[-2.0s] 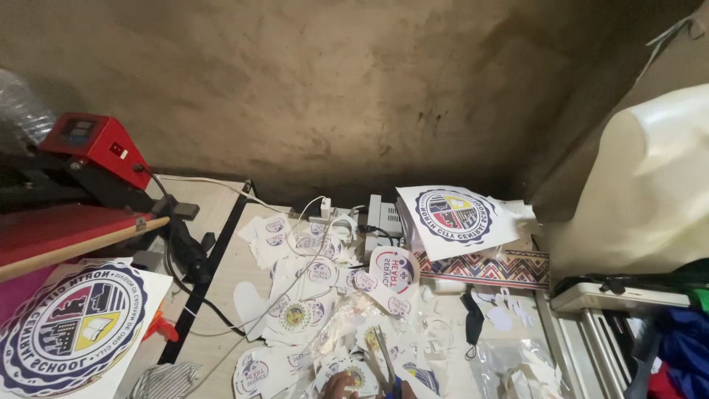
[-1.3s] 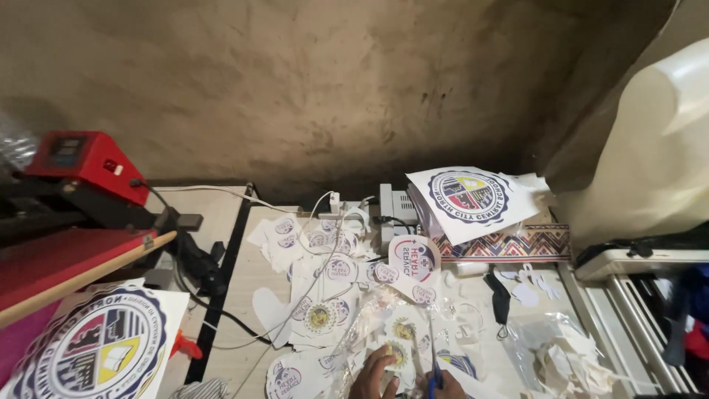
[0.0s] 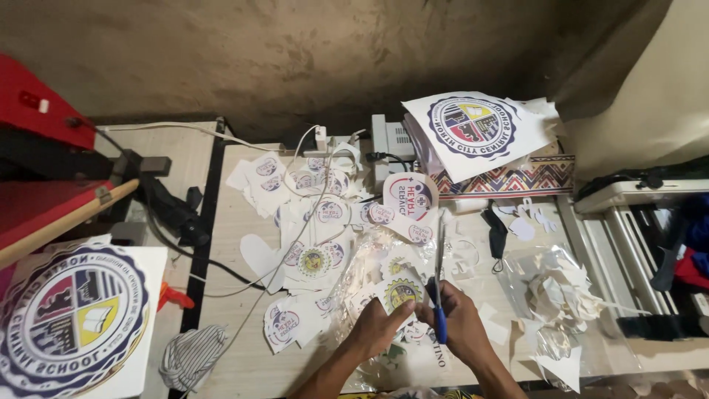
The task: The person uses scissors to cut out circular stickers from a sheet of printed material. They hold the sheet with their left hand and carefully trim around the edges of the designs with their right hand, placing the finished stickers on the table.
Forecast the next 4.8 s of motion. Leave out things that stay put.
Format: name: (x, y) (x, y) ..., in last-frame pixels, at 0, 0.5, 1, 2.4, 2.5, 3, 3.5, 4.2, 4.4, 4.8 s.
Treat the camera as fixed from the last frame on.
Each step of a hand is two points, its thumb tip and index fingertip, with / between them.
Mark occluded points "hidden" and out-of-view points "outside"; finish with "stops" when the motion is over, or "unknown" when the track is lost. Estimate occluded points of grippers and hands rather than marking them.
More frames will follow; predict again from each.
blue-handled scissors: (438, 295) (405, 326) (411, 319) (429, 319) (430, 319) (418, 316) (411, 319) (418, 311) (422, 312) (426, 313)
yellow round logo sticker: (403, 296) (368, 275) (386, 279) (378, 276) (379, 276) (377, 259) (380, 264) (386, 270) stops
left hand: (411, 304)/(406, 318) (377, 277)/(377, 264) (396, 283)/(398, 275) (384, 280)/(388, 264) (384, 281)/(388, 265) (391, 287)/(397, 272) (382, 267)/(391, 276) (385, 281)/(389, 288) (386, 281)/(388, 275) (382, 277)/(381, 281)
right hand: (416, 307)/(421, 301) (394, 361)/(394, 348) (398, 352)/(399, 346) (432, 357)/(437, 355) (436, 359)/(439, 354) (411, 349)/(415, 349) (396, 347)/(403, 349) (410, 338)/(415, 342) (417, 340)/(423, 344) (422, 341)/(431, 346)

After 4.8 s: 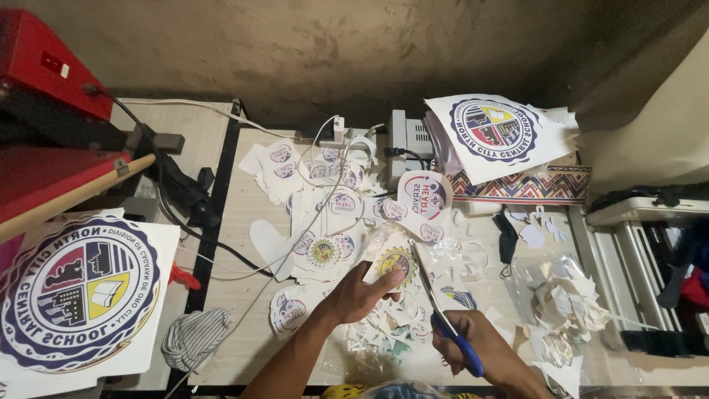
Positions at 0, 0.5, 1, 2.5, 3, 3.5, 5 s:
blue-handled scissors: (436, 311) (449, 316) (422, 313) (444, 312) (450, 316) (422, 315) (436, 312)
left hand: (397, 272)/(393, 276) (395, 276)/(389, 277) (397, 260)/(404, 268) (400, 271)/(399, 287) (398, 277)/(397, 289) (400, 256)/(406, 264) (398, 263)/(405, 274)
right hand: (431, 339)/(439, 345) (448, 351)/(456, 350) (408, 340)/(413, 342) (440, 343)/(446, 344) (445, 346)/(459, 353) (412, 343)/(416, 344) (425, 345)/(430, 344)

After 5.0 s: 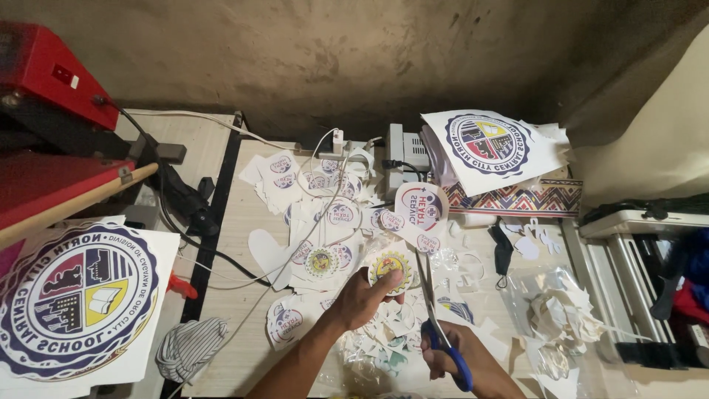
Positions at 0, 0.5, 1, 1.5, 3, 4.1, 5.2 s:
blue-handled scissors: (433, 321) (430, 318) (432, 319) (443, 320) (416, 318) (432, 321) (439, 323)
yellow round logo sticker: (391, 273) (394, 286) (394, 287) (393, 287) (393, 274) stops
left hand: (396, 271)/(402, 283) (405, 287)/(402, 304) (403, 287)/(400, 304) (401, 292)/(402, 301) (397, 276)/(399, 300) (399, 281)/(394, 309) (397, 287)/(394, 304)
right hand: (422, 354)/(427, 353) (422, 354)/(426, 348) (429, 352)/(434, 349) (442, 356)/(449, 354) (405, 349)/(408, 350) (425, 348)/(432, 352) (435, 352)/(445, 358)

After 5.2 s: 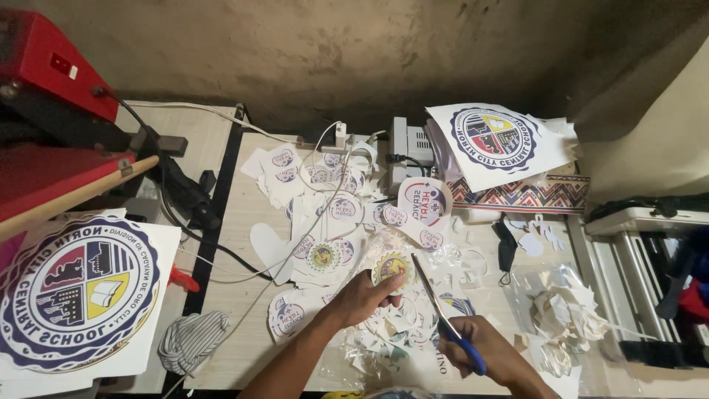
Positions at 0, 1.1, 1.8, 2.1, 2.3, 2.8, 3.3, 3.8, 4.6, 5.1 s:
blue-handled scissors: (442, 318) (438, 314) (454, 314) (449, 311) (448, 310) (454, 303) (462, 285) (450, 295) (418, 319) (421, 319)
yellow round logo sticker: (393, 272) (324, 266) (325, 258) stops
yellow round logo sticker: hidden (408, 278) hidden hidden hidden (413, 279) (419, 286) (388, 274) (398, 266) (398, 265)
left hand: (401, 281)/(397, 298) (321, 267)/(316, 262) (412, 289)/(421, 280) (416, 284)/(417, 286) (413, 279)/(410, 280) (404, 281)/(402, 275) (394, 294)/(392, 290) (397, 278)/(396, 275) (404, 268)/(406, 274) (405, 268)/(403, 276)
right hand: (437, 346)/(447, 353) (423, 327)/(432, 328) (439, 319)/(441, 323) (437, 322)/(437, 322) (436, 321)/(439, 325) (437, 307)/(435, 317) (441, 299)/(441, 293) (429, 321)/(431, 309) (403, 352)/(405, 347) (408, 348)/(409, 349)

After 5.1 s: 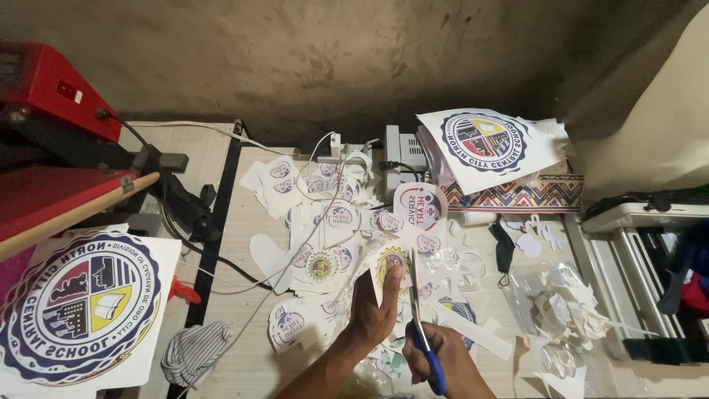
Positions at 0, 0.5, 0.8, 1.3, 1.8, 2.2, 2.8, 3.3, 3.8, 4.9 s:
blue-handled scissors: (418, 323) (423, 323) (426, 315) (426, 317) (430, 316) (437, 318) (445, 324) (456, 327) (423, 317) (427, 313)
yellow round logo sticker: (392, 268) (398, 272) (403, 279) (405, 280) (406, 282) (402, 279) (398, 283) (399, 286) (389, 256) (402, 270)
left hand: (398, 271)/(398, 280) (391, 289)/(395, 269) (407, 282)/(407, 290) (407, 289)/(407, 288) (401, 303)/(412, 281) (402, 293)/(404, 283) (401, 284)/(403, 287) (399, 290)/(399, 285) (415, 283)/(413, 271) (406, 275)/(408, 296)
right hand: (405, 352)/(407, 353) (413, 355)/(417, 356) (412, 350)/(415, 345) (413, 353)/(415, 345) (417, 349)/(420, 346) (432, 354)/(437, 352) (443, 357)/(452, 359) (458, 361)/(466, 363) (416, 343)/(420, 344) (416, 342)/(419, 347)

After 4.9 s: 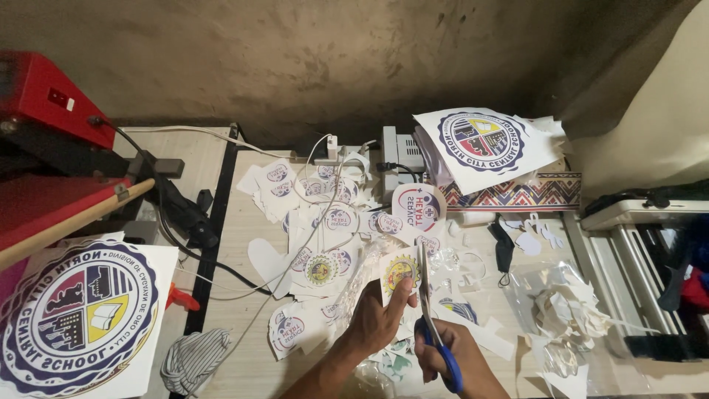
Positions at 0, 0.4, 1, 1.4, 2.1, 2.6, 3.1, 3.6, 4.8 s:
blue-handled scissors: (427, 317) (433, 319) (445, 320) (449, 323) (424, 317) (427, 314) (433, 314) (443, 325) (428, 338)
left hand: (405, 280)/(408, 301) (404, 280)/(403, 306) (402, 282)/(402, 299) (402, 284)/(404, 285) (405, 278)/(407, 301) (404, 278)/(405, 301) (403, 277)/(403, 300) (402, 289)/(394, 316) (405, 283)/(411, 298)
right hand: (417, 347)/(420, 351) (429, 354)/(431, 352) (440, 353)/(451, 356) (443, 356)/(457, 363) (411, 348)/(416, 349) (419, 347)/(423, 347) (428, 348)/(433, 348) (438, 356)/(443, 358) (417, 365)/(422, 366)

